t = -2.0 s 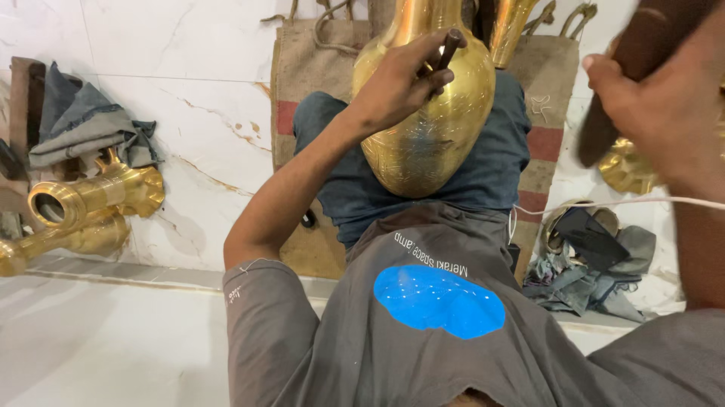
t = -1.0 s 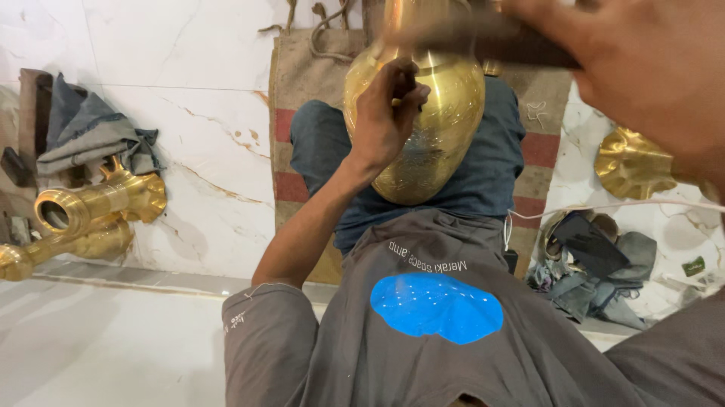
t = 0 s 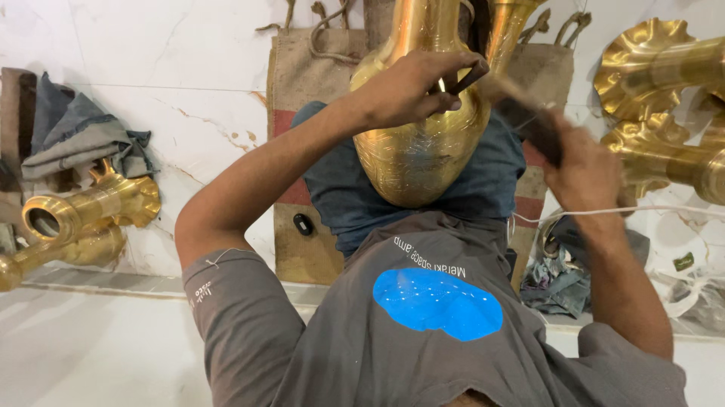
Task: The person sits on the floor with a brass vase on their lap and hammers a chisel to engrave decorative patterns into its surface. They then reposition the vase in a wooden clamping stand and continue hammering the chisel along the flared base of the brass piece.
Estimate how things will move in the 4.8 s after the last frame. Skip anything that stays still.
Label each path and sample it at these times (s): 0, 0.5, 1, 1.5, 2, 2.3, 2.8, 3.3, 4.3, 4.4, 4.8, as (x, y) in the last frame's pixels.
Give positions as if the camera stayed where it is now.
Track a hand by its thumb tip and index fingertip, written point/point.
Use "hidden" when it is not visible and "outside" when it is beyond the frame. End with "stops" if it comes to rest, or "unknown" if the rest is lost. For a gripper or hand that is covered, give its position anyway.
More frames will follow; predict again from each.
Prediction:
small metal chisel: (466, 80) (483, 107) (486, 153) (494, 140) (469, 97) (465, 91) (474, 93) (418, 91) (397, 114) (395, 118) (432, 91)
dark wooden mallet stick: (538, 127) (559, 117) (604, 175) (612, 156) (595, 95) (600, 71) (568, 117) (588, 12) (439, 9) (468, 58) (553, 59)
left hand: (456, 104)/(483, 56) (467, 126)/(499, 102) (463, 156)/(487, 156) (470, 149)/(502, 146) (466, 116)/(483, 84) (465, 113)/(481, 78) (464, 102)/(484, 74) (435, 102)/(425, 69) (415, 110)/(395, 101) (415, 110)/(397, 102) (439, 105)/(439, 79)
right hand: (548, 153)/(562, 105) (563, 133)/(589, 115) (565, 150)/(594, 142) (560, 153)/(592, 136) (595, 111)/(629, 61) (576, 110)/(609, 47) (575, 149)/(599, 90) (573, 61)/(583, 1) (516, 41)/outside (527, 44)/(453, 5) (593, 77)/(560, 3)

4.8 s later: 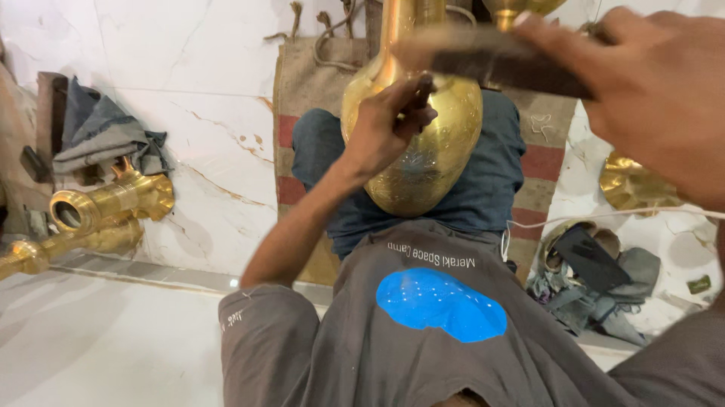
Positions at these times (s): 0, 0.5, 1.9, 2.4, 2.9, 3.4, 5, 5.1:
small metal chisel: (421, 97) (469, 123) (486, 104) (489, 128) (487, 130) (483, 119) (371, 101) (370, 104)
dark wooden mallet stick: (532, 68) (538, 148) (625, 132) (545, 148) (619, 153) (550, 141) (317, 62) (318, 64)
left hand: (428, 111)/(429, 85) (454, 140)/(487, 115) (475, 123)/(503, 90) (469, 142)/(503, 124) (470, 145)/(496, 129) (467, 137)/(490, 118) (387, 94)/(375, 91) (385, 96)/(374, 94)
right hand: (575, 87)/(535, 13) (545, 168)/(577, 134) (559, 151)/(590, 134) (539, 162)/(564, 148) (541, 165)/(566, 153) (545, 156)/(572, 137) (381, 55)/(330, 23) unknown

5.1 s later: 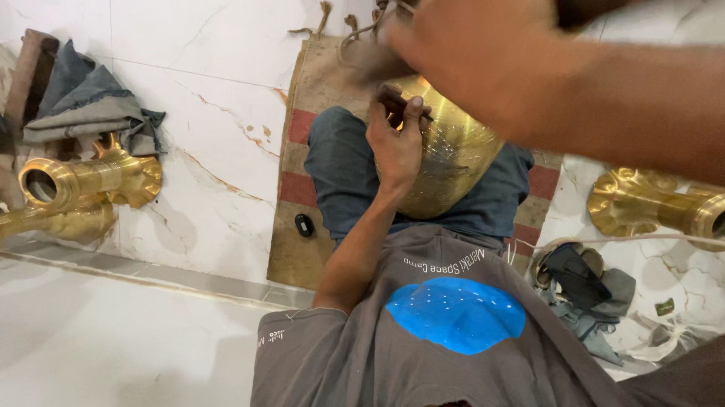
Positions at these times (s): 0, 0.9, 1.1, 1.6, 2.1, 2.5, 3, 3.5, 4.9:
small metal chisel: (402, 105) (407, 112) (412, 115) (424, 100) (339, 56) (354, 53) (342, 76) (452, 77) (483, 109)
dark wooden mallet stick: (382, 50) (390, 68) (423, 80) (497, 21) (554, 109) (514, 154) (508, 120) (530, 142) (578, 138)
left hand: (419, 99)/(407, 96) (426, 106)/(413, 109) (431, 107)/(417, 104) (440, 103)/(430, 84) (346, 36)/(344, 29) (358, 31)/(356, 24) (346, 68)/(339, 59) (458, 95)/(462, 50) (480, 124)/(499, 97)

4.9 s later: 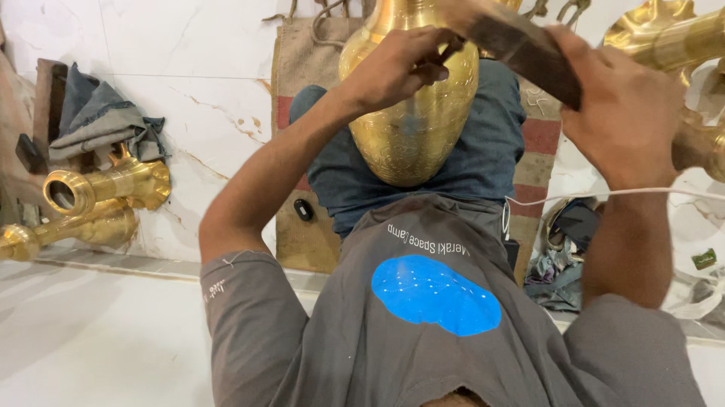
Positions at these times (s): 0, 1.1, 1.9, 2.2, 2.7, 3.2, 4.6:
small metal chisel: (446, 53) (472, 74) (425, 41) (429, 41) (419, 40) (413, 41) hidden
dark wooden mallet stick: (544, 66) (614, 106) (528, 71) (595, 46) (532, 80) (575, 7) (510, 60)
left hand: (446, 70)/(460, 36) (454, 89)/(482, 69) (434, 57)/(434, 21) (436, 55)/(443, 23) (429, 53)/(423, 8) (423, 58)/(423, 23) (395, 107)/(383, 95)
right hand: (563, 86)/(591, 12) (548, 133)/(608, 96) (547, 106)/(539, 29) (565, 73)/(585, 5) (561, 104)/(555, 30) (564, 40)/(572, 2) (443, 85)/(375, 75)

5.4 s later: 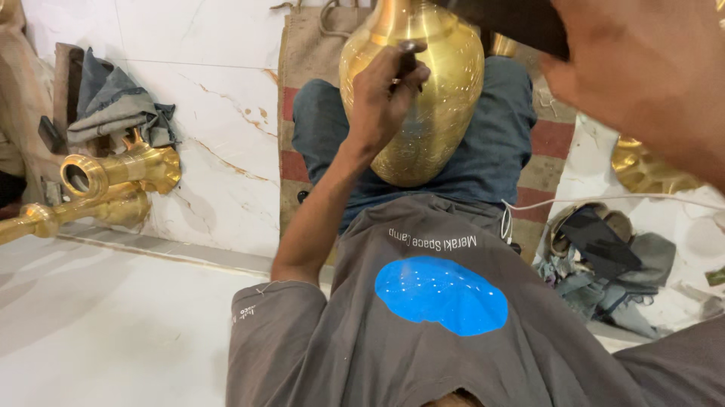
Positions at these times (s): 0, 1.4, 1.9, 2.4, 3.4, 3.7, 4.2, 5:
small metal chisel: (408, 59) (410, 51) (364, 22) (442, 47) (468, 74) (470, 94) (474, 116) (468, 128)
dark wooden mallet stick: hidden hidden (544, 83) (552, 88) (606, 98) (535, 111) (595, 134) (573, 154)
left hand: (424, 73)/(420, 55) (432, 63)/(422, 47) (380, 23)/outside (449, 66)/(454, 17) (456, 91)/(482, 64) (459, 108)/(487, 90) (454, 122)/(490, 118) (454, 130)/(466, 129)

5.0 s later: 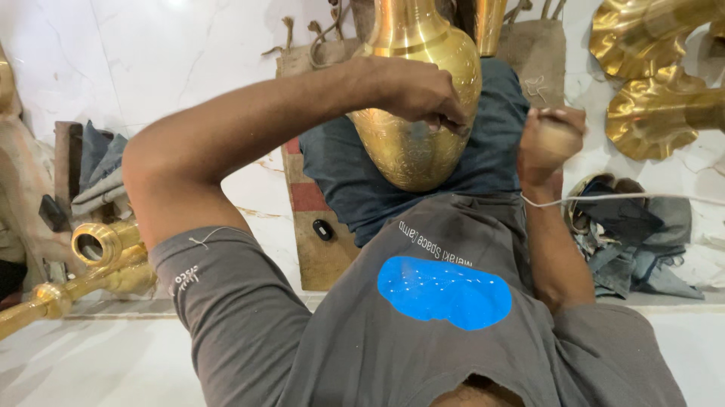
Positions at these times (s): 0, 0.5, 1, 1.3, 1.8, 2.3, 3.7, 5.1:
small metal chisel: (455, 127) (470, 77) (469, 86) (465, 67) (467, 75) (468, 101) (342, 64) (378, 90)
dark wooden mallet stick: (555, 133) (522, 94) (563, 87) (565, 65) (591, 59) (619, 92) (536, 13) (398, 33)
left hand: (443, 131)/(453, 128) (457, 94)/(477, 74) (458, 98)/(485, 80) (458, 86)/(479, 56) (459, 94)/(483, 67) (453, 114)/(482, 94) (352, 58)/(337, 45) (397, 88)/(384, 81)
right hand: (528, 116)/(549, 117) (527, 119)/(542, 97) (537, 103)/(564, 78) (551, 87)/(578, 52) (551, 93)/(580, 57) (551, 107)/(577, 96) (500, 80)/(526, 26) (467, 23)/(403, 13)

